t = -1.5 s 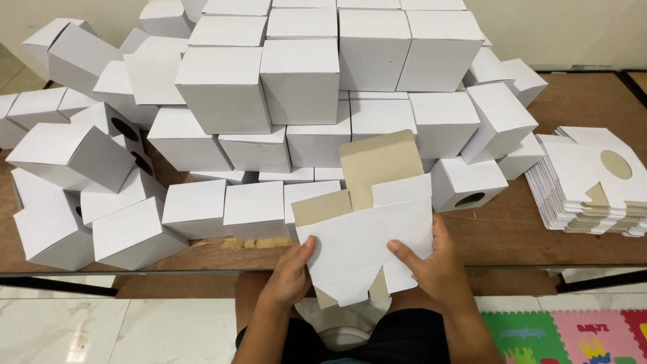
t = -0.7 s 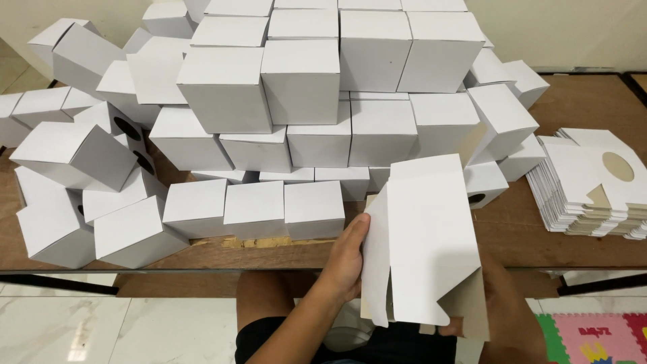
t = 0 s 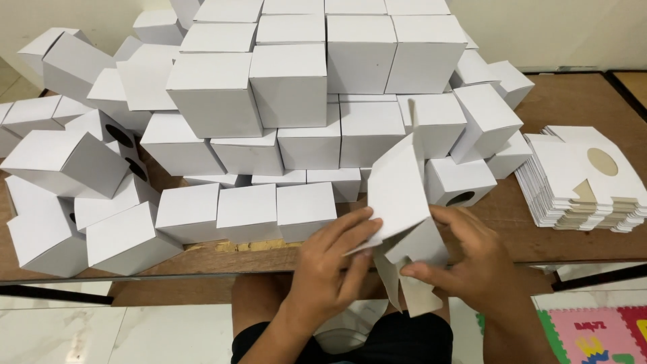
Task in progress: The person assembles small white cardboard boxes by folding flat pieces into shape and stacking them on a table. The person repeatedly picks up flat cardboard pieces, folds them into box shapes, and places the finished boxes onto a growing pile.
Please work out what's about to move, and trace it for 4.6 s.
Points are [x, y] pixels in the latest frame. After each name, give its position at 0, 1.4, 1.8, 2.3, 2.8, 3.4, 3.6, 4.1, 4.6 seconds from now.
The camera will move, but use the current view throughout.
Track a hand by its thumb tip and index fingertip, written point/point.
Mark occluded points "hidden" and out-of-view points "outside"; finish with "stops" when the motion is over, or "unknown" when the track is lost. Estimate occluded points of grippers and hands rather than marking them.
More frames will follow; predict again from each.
white cardboard box with oval window: [404, 212] [405, 240] [404, 240] [408, 235] [407, 223] [406, 227] [406, 226] [400, 229] [399, 229]
left hand: [365, 251]/[376, 220] [381, 222]/[387, 219] [384, 226]/[390, 225] [391, 221]/[393, 230] [385, 214]/[387, 219] [378, 216]/[386, 217] [373, 215]/[384, 216] [395, 227]/[398, 238] [390, 225]/[395, 238]
right hand: [405, 269]/[422, 210] [433, 230]/[420, 196] [419, 244]/[420, 204] [429, 286]/[434, 264] [401, 265]/[404, 246] [428, 272]/[446, 219] [463, 258]/[464, 210] [413, 249]/[429, 251] [410, 251]/[438, 236]

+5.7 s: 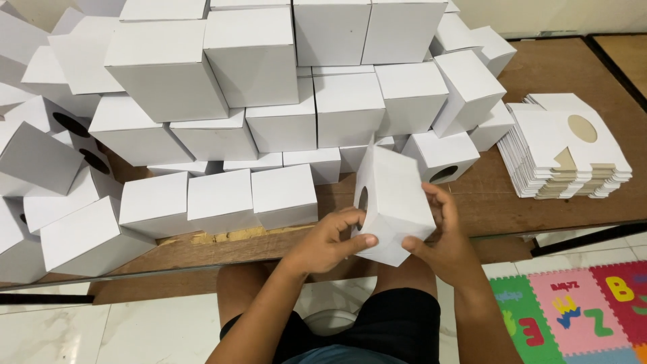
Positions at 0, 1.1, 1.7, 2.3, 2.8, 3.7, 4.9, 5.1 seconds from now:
white cardboard box with oval window: [392, 205] [385, 190] [380, 190] [383, 185] [389, 184] [386, 190] [380, 187] [371, 102]
left hand: [379, 239]/[374, 242] [371, 238]/[357, 182] [373, 226]/[360, 181] [376, 230]/[372, 189] [361, 198]/[368, 183] [369, 197]/[359, 181] [316, 252]/[297, 221] [286, 246]/[273, 222]
right hand: [396, 244]/[423, 186] [384, 218]/[421, 182] [385, 194]/[390, 165] [410, 184]/[418, 157] [407, 187]/[440, 143] [397, 206]/[384, 182] [389, 229]/[441, 168] [381, 143]/[442, 74]

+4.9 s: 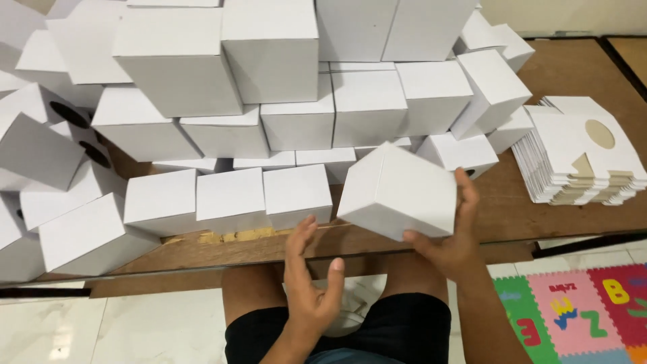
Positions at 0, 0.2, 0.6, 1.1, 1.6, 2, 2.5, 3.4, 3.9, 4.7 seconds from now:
white cardboard box with oval window: [400, 192] [401, 105] [363, 46] stops
white cardboard box with oval window: [583, 138] [583, 138] [583, 138] [583, 138] [585, 145] [566, 189] [449, 217] [350, 251] [375, 227] [426, 212]
left hand: [335, 259]/[316, 226] [302, 252]/[289, 226] [347, 174]/[336, 147] [440, 220]/[436, 206] [563, 184]/[547, 177] [562, 192]/[546, 190] [445, 265]/[433, 229] [308, 263]/[317, 232] [302, 209]/[327, 203] [429, 280]/[416, 205]
right hand: [408, 236]/[464, 174] [407, 148]/[479, 77] [371, 81]/[404, 46] [533, 165]/[558, 148] [540, 179]/[551, 172] [543, 236]/[557, 222] [442, 275]/[465, 237] [367, 251]/[387, 220] [478, 245]/[423, 209] [428, 284]/[446, 220]

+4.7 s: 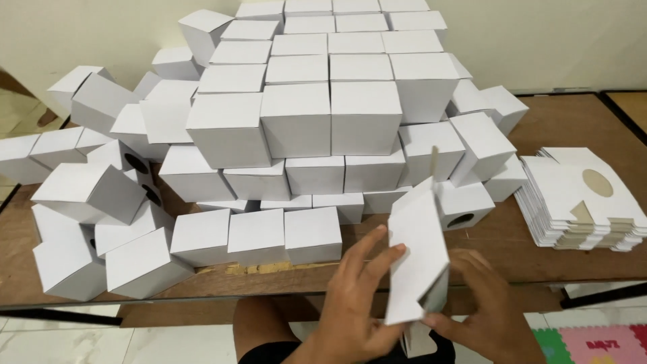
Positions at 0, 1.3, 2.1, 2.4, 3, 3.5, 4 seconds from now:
white cardboard box with oval window: [419, 253] [408, 266] [414, 263] [423, 247] [417, 243] [421, 245] [420, 260]
left hand: [412, 309]/[398, 246] [385, 253]/[390, 242] [389, 254]/[392, 248] [398, 245]/[394, 253] [401, 250]/[397, 255] [398, 248]/[396, 253] [390, 262]/[403, 263]
right hand: [421, 318]/[437, 261] [450, 270]/[429, 233] [444, 254]/[451, 219] [397, 311]/[405, 304] [406, 292]/[413, 277] [408, 298]/[417, 270] [436, 284]/[429, 266]

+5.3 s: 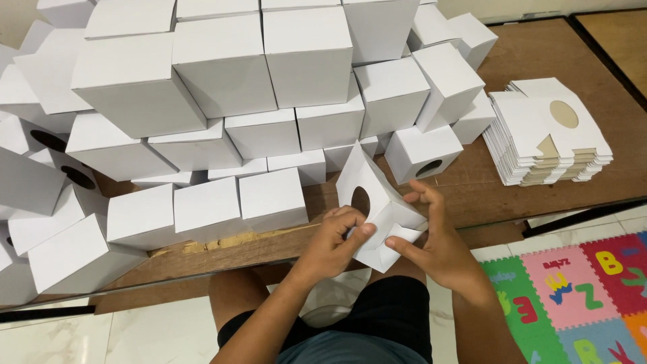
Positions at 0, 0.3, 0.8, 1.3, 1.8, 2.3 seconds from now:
white cardboard box with oval window: [378, 210] [386, 217] [400, 224] [387, 192] [375, 190] [376, 188]
left hand: [372, 224]/[369, 239] [377, 230]/[374, 237] [378, 279]/[380, 271] [356, 225]/[344, 199] [353, 199]/[338, 172] [353, 196]/[348, 171]
right hand: [388, 240]/[413, 186] [385, 244]/[413, 188] [445, 226]/[401, 215] [360, 227]/[446, 176] [378, 220]/[393, 188] [386, 190]/[388, 163]

